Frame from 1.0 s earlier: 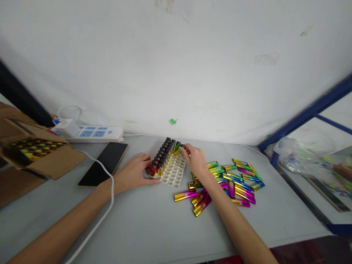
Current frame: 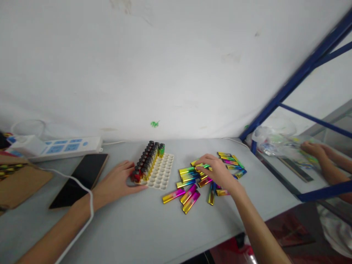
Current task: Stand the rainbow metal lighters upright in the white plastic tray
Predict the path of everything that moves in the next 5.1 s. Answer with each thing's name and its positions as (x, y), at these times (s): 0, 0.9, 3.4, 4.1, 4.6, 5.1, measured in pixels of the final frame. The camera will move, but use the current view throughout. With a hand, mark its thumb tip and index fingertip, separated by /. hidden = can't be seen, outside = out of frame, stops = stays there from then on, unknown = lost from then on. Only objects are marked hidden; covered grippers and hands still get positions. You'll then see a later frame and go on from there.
green-gold metal lighter: (197, 164) (179, 151) (160, 152) stops
green-gold metal lighter: hidden hidden (198, 161) (185, 152) (181, 157) (179, 155)
right hand: (197, 167)/(194, 166) (179, 144)/(176, 148) (200, 160)/(199, 158) (187, 140)/(185, 144) (173, 151)/(179, 164) (173, 153)/(174, 160)

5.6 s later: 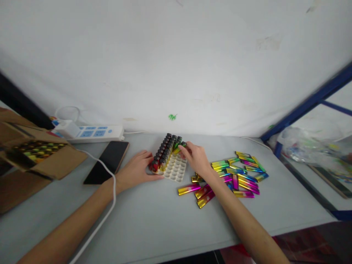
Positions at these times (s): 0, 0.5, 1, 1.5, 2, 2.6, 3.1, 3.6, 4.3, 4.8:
green-gold metal lighter: hidden hidden (217, 162) (209, 147) (195, 151) (195, 154) (184, 152) (177, 153) (175, 150) (175, 148)
right hand: (179, 147)/(185, 154) (176, 157)/(180, 159) (220, 165)/(217, 162) (207, 143)/(204, 143) (189, 146)/(192, 158) (186, 149)/(188, 157) (181, 151)/(182, 157) (175, 151)/(178, 156) (172, 152)/(176, 154) (172, 155)/(175, 156)

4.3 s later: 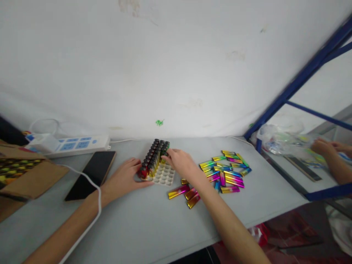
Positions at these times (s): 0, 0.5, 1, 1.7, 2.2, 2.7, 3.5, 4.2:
green-gold metal lighter: (206, 164) (206, 164) (207, 164) (189, 156) (179, 159) (176, 159) (163, 161) (162, 161)
right hand: (161, 158)/(166, 160) (161, 161)/(165, 161) (210, 164)/(207, 162) (188, 146)/(187, 150) (171, 155)/(176, 167) (168, 159)/(170, 164) (162, 161)/(165, 164) (199, 160)/(197, 163)

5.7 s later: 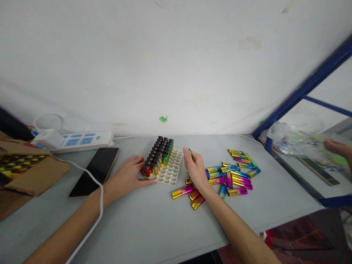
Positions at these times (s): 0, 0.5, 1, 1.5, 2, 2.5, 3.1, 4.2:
green-gold metal lighter: (191, 155) (187, 157) (170, 161) (166, 165) (163, 162) stops
green-gold metal lighter: hidden hidden hidden hidden hidden hidden (210, 153) (192, 151)
pile of rainbow metal lighters: (228, 175) (228, 175) (228, 175) (228, 175) (228, 175) (226, 177) (216, 181) (216, 181)
right hand: (184, 148)/(187, 163) (179, 153)/(181, 160) (167, 160)/(176, 170) (163, 163)/(169, 167) (209, 150)/(209, 156) (240, 158)/(238, 151) (216, 153)/(214, 151) (188, 140)/(186, 145)

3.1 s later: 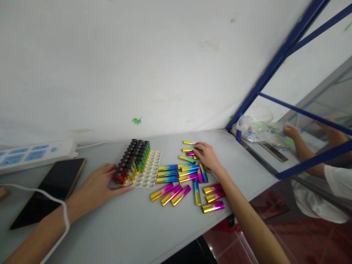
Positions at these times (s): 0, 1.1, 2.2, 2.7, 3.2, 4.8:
green-gold metal lighter: (189, 150) (163, 151) (144, 171) (141, 171) (138, 171) (138, 171)
right hand: (194, 149)/(192, 148) (158, 140)/(159, 145) (139, 166)/(151, 175) (134, 176)/(143, 176) (153, 167)/(157, 170) (205, 194)/(201, 192)

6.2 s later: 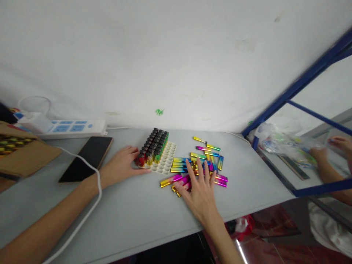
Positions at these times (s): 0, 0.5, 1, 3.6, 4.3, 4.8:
pink-gold metal lighter: (171, 180) (171, 180) (177, 177) (183, 174) stops
pile of rainbow metal lighters: (201, 166) (205, 164) (205, 165) (210, 164) stops
right hand: (177, 183)/(186, 162) (186, 174)/(190, 159) (184, 171)/(188, 157) unknown

